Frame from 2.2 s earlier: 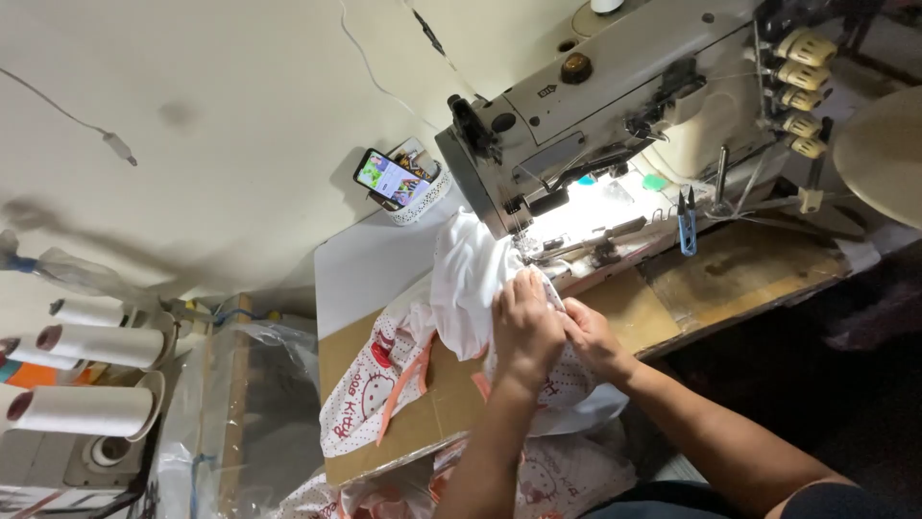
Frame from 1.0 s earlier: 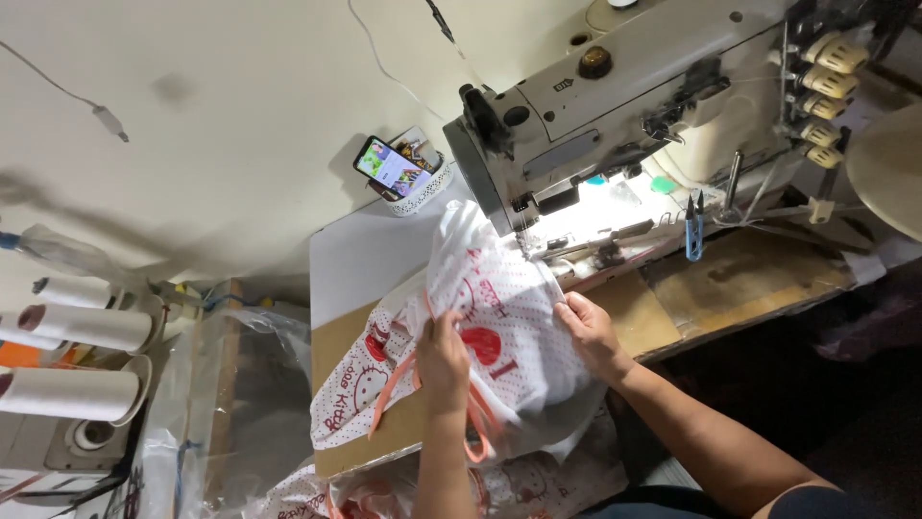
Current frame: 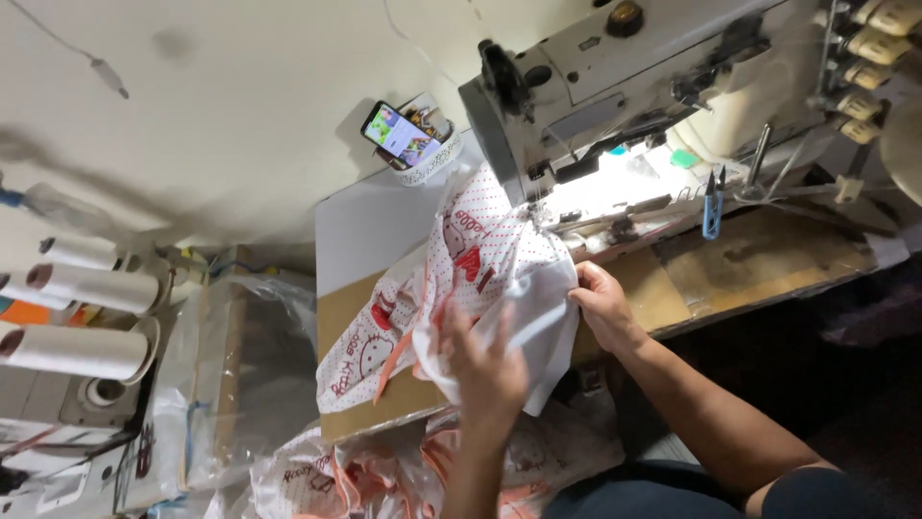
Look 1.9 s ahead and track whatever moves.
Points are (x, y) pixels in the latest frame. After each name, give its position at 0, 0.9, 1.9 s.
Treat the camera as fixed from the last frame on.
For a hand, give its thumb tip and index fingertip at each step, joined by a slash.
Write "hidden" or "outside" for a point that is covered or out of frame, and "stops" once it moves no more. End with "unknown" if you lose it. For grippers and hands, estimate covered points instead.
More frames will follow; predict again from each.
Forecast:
white Hello Kitty garment with orange trim: (497, 288) (522, 295) (517, 292)
left hand: (504, 343)/(508, 304) (510, 386)/(524, 361) (496, 357)/(490, 326)
right hand: (570, 296)/(567, 285) (591, 285)/(578, 291) (570, 273)/(569, 270)

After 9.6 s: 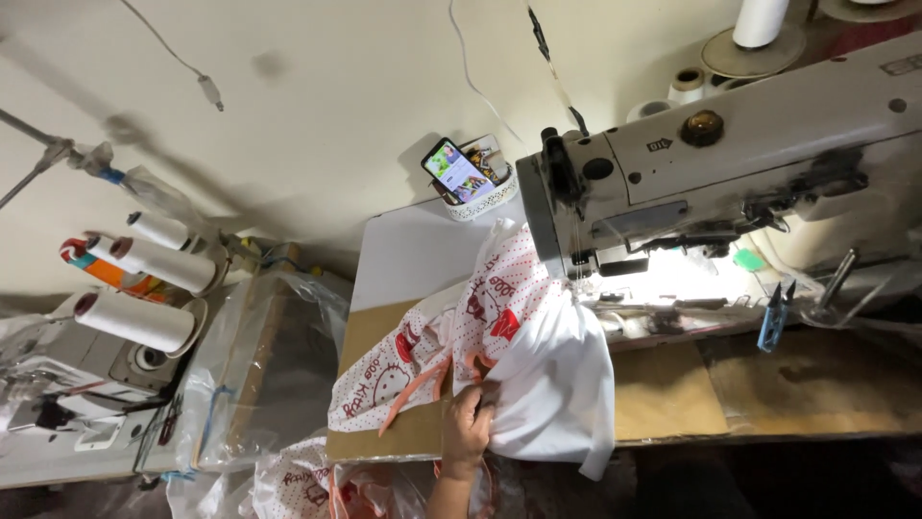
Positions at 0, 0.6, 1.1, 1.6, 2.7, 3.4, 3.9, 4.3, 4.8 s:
white Hello Kitty garment with orange trim: (533, 346) (528, 368) (529, 392) (531, 401) (539, 409) (544, 388) (540, 376) (529, 387) (525, 390)
left hand: (487, 406)/(496, 392) (511, 434)/(488, 383) (483, 472)/(504, 454) (505, 486)/(526, 462) (509, 362)/(525, 361) (542, 284)/(546, 264) (565, 437)/(563, 398) (526, 462)/(546, 431) (508, 443)/(534, 416)

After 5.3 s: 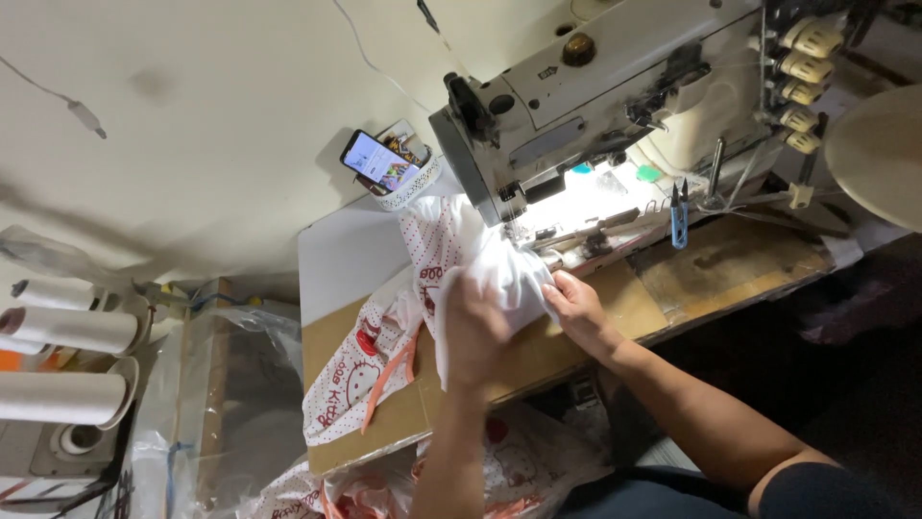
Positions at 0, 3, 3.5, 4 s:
white Hello Kitty garment with orange trim: (483, 274) (422, 331) stops
white Hello Kitty garment with orange trim: (360, 366) (307, 446) outside outside
left hand: (499, 288)/(489, 271) (387, 408)/(386, 387) outside outside
right hand: (544, 283)/(551, 298) (593, 313)/(587, 310) unknown

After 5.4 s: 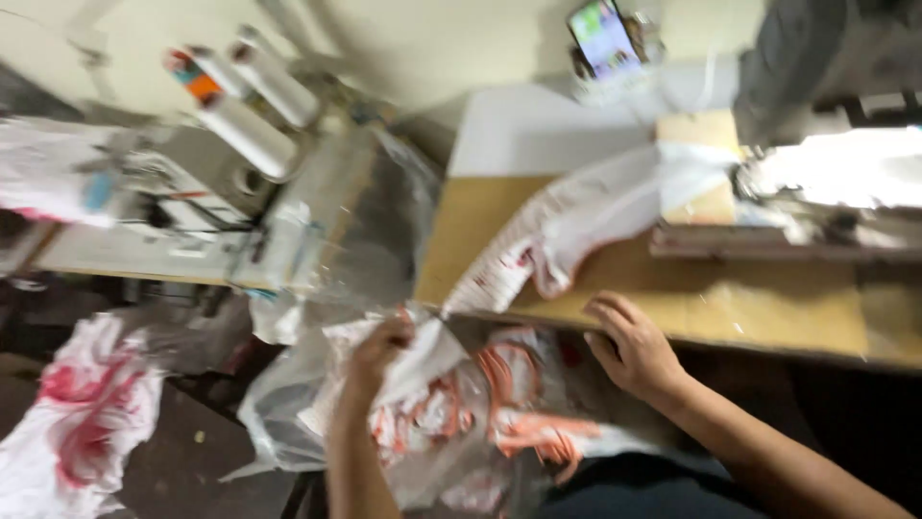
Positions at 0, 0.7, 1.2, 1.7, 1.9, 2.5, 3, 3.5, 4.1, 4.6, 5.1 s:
white Hello Kitty garment with orange trim: (406, 360) (440, 369) stops
white Hello Kitty garment with orange trim: (526, 389) (537, 395) (561, 392) (622, 299) (660, 292) (675, 290) (684, 294) (631, 274) (633, 267) (654, 271) (676, 279)
left hand: (398, 347)/(409, 333) (584, 417)/(569, 410) (556, 380)/(560, 372) (544, 233)/(543, 238) (675, 224)/(682, 228) (719, 213)/(737, 187) (723, 207)/(760, 204) (728, 248)/(742, 204) (750, 229)/(741, 186) (750, 241)/(748, 205) (610, 310)/(631, 298)
right hand: (590, 337)/(582, 308) (601, 415)/(598, 411) (607, 414)/(616, 417) (741, 241)/(737, 238) (738, 223)/(747, 234) (731, 249)/(763, 213) (761, 234)/(743, 235) (735, 259)/(723, 267) (753, 242)/(740, 262) (750, 245)/(743, 259) (767, 258)/(743, 260)

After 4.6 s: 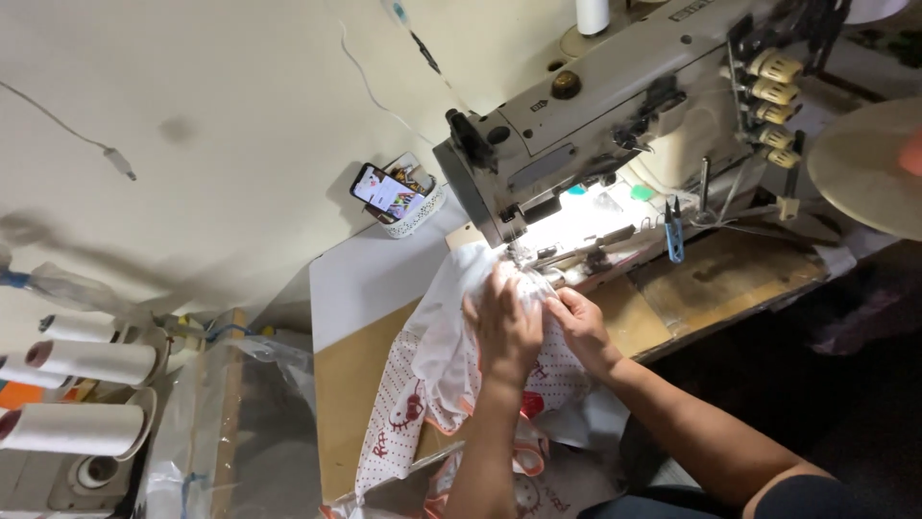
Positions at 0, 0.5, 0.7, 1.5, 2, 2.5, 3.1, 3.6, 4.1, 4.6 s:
white Hello Kitty garment with orange trim: (497, 353) (518, 349) (519, 350) (501, 328) (502, 339) (511, 356) (516, 353) (513, 345) (516, 334) (518, 336)
left hand: (536, 302)/(517, 278) (480, 406)/(489, 388) (482, 395)/(494, 374) (511, 393)/(510, 374) (470, 344)/(472, 336) (490, 405)/(498, 373) (502, 414)/(515, 387) (507, 400)/(519, 368) (493, 361)/(501, 325) (482, 336)/(492, 309)
right hand: (547, 298)/(548, 311) (561, 303)/(551, 311) (551, 320)/(563, 335) (546, 312)/(548, 324) (543, 301)/(555, 319) (559, 329)/(551, 318) (569, 323)/(565, 320) (557, 321)/(565, 333) (544, 299)/(555, 315) (559, 301)/(563, 294)

